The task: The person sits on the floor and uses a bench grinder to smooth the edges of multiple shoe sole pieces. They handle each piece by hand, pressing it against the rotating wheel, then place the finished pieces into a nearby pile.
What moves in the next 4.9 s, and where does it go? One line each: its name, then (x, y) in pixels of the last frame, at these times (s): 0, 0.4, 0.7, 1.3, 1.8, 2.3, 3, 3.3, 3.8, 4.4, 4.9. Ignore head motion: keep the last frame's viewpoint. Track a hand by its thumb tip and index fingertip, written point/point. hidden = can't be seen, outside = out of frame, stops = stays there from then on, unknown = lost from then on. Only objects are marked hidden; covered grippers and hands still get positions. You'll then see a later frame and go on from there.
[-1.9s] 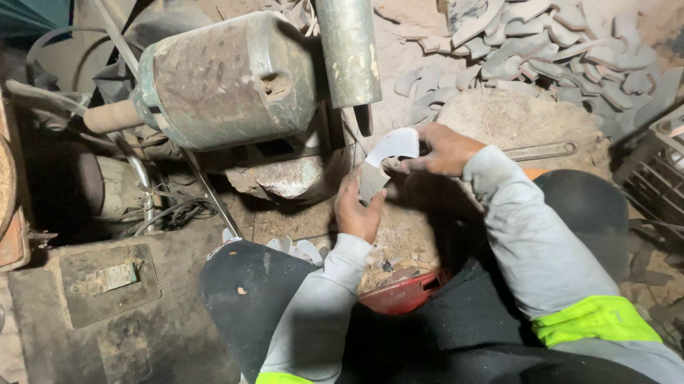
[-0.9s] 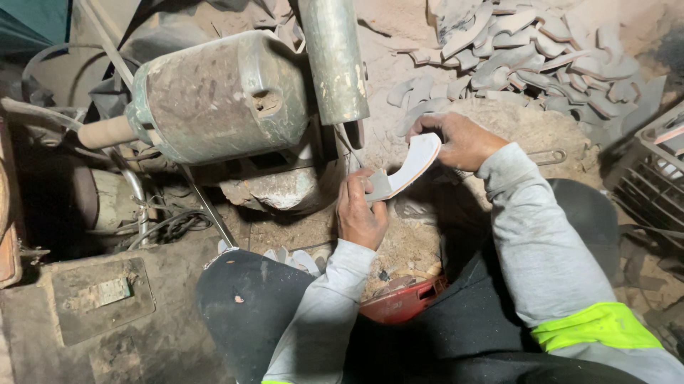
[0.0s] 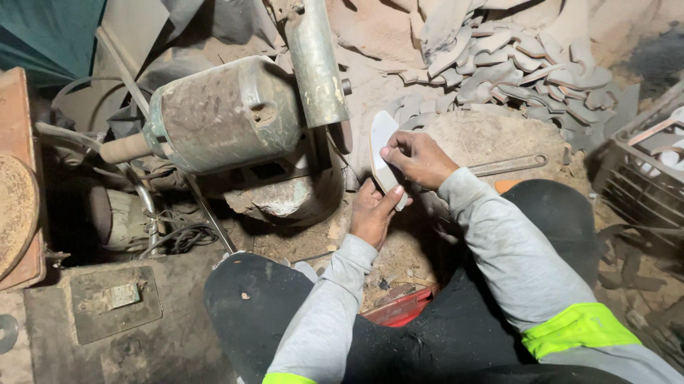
white curved sole piece: (383, 158) (365, 135) (363, 125) (390, 209) (350, 231) (224, 268) hidden hidden hidden hidden hidden
small grey curved sole piece: (412, 127) (412, 127) (412, 127) (412, 127) (412, 127) (412, 127) (412, 127) (412, 127) (421, 118) (408, 126) (388, 149)
left hand: (399, 188)/(396, 178) (382, 165)/(392, 164) (377, 155)/(384, 155) (431, 225)/(432, 219) (341, 247)/(356, 230) (221, 290)/(224, 270) (231, 298)/(226, 290) (419, 222)/(412, 215) (427, 120)/(401, 94) (411, 129)/(404, 117) (398, 146)/(389, 138)
right hand: (384, 152)/(390, 157) (367, 130)/(373, 134) (364, 117)/(371, 122) (391, 211)/(396, 209) (414, 195)/(422, 182) (410, 197)/(412, 188) (415, 154)/(417, 145) (435, 100)/(442, 90) (482, 92)/(489, 87) (468, 97)/(476, 100) (473, 90)/(477, 88)

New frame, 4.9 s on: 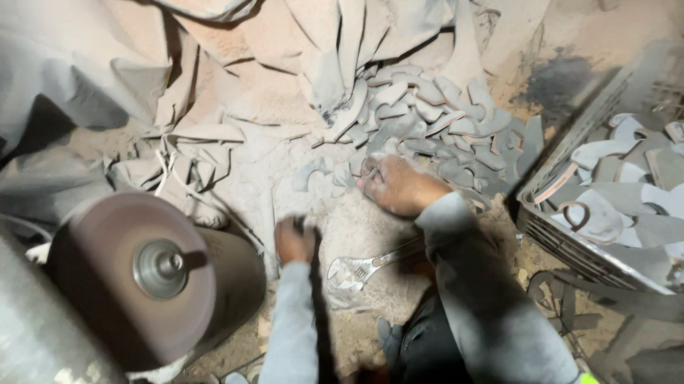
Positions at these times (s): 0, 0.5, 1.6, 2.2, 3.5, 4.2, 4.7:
left hand: (310, 222)/(299, 214) (313, 130)/(312, 119) (292, 289)/(278, 280) (332, 164)/(336, 120) (302, 286)/(286, 292) (401, 147)/(365, 151) (407, 154)/(376, 153)
right hand: (357, 182)/(365, 172) (372, 193)/(381, 179) (369, 198)/(377, 189) (366, 196)/(376, 187) (364, 184)/(369, 158) (391, 156)/(395, 163) (374, 169)/(382, 166)

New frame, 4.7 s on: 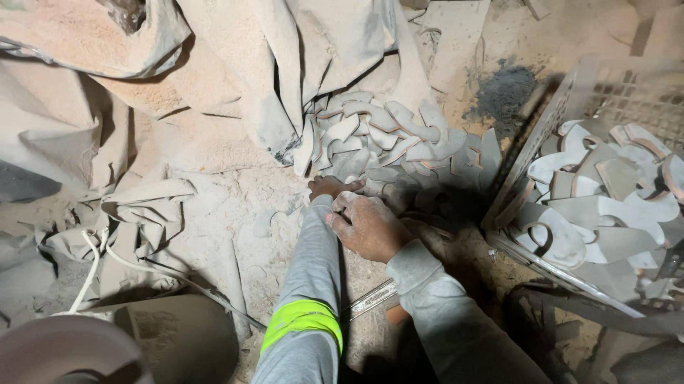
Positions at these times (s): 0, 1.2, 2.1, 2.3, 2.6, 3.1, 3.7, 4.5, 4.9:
grey sole piece with orange-striped edge: hidden (276, 240) (265, 370) (253, 372) (247, 363) (210, 369) (198, 347) (211, 375) (209, 353)
left hand: (367, 182)/(336, 182) (275, 262)/(247, 248) outside/(262, 368) outside/(250, 377) (286, 382)/(292, 364) outside/(251, 380) (217, 371)/(238, 359) outside/(252, 379) (213, 376)/(235, 356)
right hand: (327, 217)/(336, 210) (340, 211)/(350, 204) (250, 335)/(265, 301) (244, 339)/(267, 316) (215, 346)/(227, 333) (193, 346)/(214, 326) (174, 323)/(190, 299) (178, 355)/(202, 333) (166, 325)/(197, 305)

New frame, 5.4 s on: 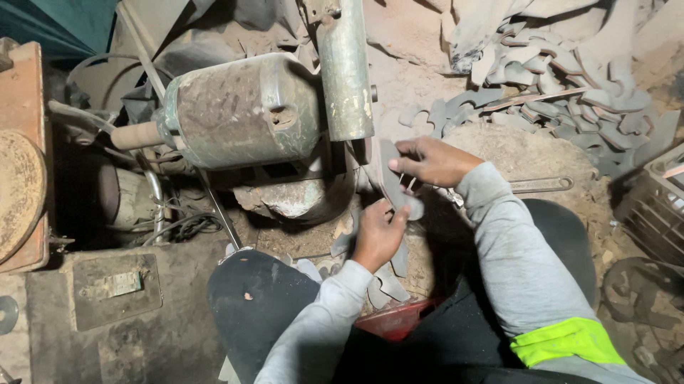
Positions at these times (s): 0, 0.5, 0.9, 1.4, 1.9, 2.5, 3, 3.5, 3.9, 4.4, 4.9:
grey sole piece with orange-striped edge: (392, 181) (404, 170) (393, 159) (393, 158) (401, 175) (417, 176) (409, 154) (403, 152) (406, 154) (388, 166) (406, 211)
left hand: (406, 207)/(405, 204) (409, 203)/(389, 179) (394, 194)/(404, 199) (392, 191)/(405, 192) (405, 213)/(407, 216) (436, 211)/(442, 209) (453, 193)/(451, 200) (454, 191)/(459, 197) (446, 189)/(451, 192) (379, 197)/(374, 188) (391, 194)/(384, 201)
right hand: (391, 161)/(392, 159) (401, 157)/(397, 147) (387, 137)/(388, 141) (382, 131)/(381, 131) (394, 151)/(396, 148) (394, 147)/(394, 134) (393, 141)/(399, 141) (390, 140)/(401, 141) (392, 131)/(399, 134) (402, 160)/(398, 156) (401, 208)/(399, 162)

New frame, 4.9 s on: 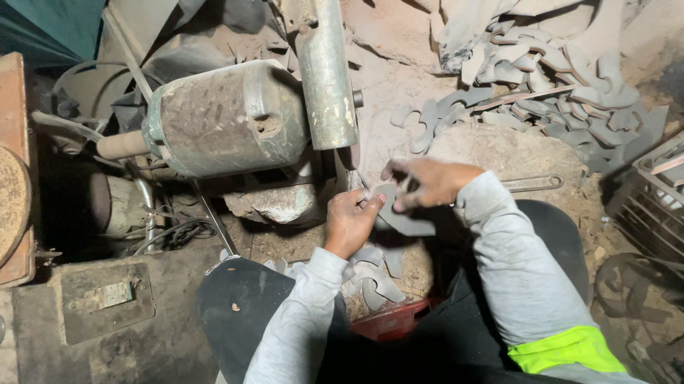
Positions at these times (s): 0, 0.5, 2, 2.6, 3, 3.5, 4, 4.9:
grey sole piece with orange-striped edge: (397, 213) (396, 148) (401, 171) (378, 140) (377, 136) (376, 132) (373, 128) (371, 146)
left hand: (381, 197)/(374, 204) (382, 184)/(395, 195) (425, 202)/(415, 192) (441, 145)/(460, 139) (459, 114)/(473, 99) (444, 168)/(458, 154) (398, 185)/(392, 192) (420, 190)/(419, 203)
right hand: (392, 211)/(389, 164) (402, 143)/(402, 139) (388, 162)/(405, 149) (384, 140)/(394, 141) (385, 144)/(392, 131) (384, 138)/(396, 135) (375, 135)/(384, 134) (377, 139)/(386, 136)

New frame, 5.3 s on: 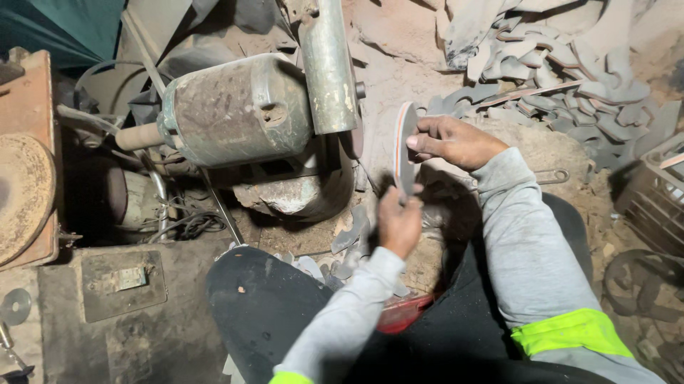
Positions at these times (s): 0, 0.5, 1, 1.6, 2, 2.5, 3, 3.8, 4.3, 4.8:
grey sole piece with orange-striped edge: (404, 151) (380, 145) (378, 125) (382, 153) (399, 158) (383, 155) (377, 136) (410, 188) (384, 152) (372, 137)
left hand: (413, 199)/(417, 190) (408, 180)/(416, 187) (396, 159)/(403, 165) (425, 181)/(435, 188) (402, 207)/(405, 203) (402, 193)/(407, 189) (396, 164)/(406, 169) (465, 197)/(466, 201) (380, 196)/(373, 172) (384, 174)/(381, 161)
right hand: (410, 143)/(399, 145) (380, 139)/(387, 142) (377, 114)/(386, 120) (383, 147)/(396, 151) (405, 147)/(392, 145) (389, 145)/(389, 121) (375, 121)/(383, 94) (397, 186)/(377, 167) (394, 143)/(395, 135) (378, 154)/(380, 126)

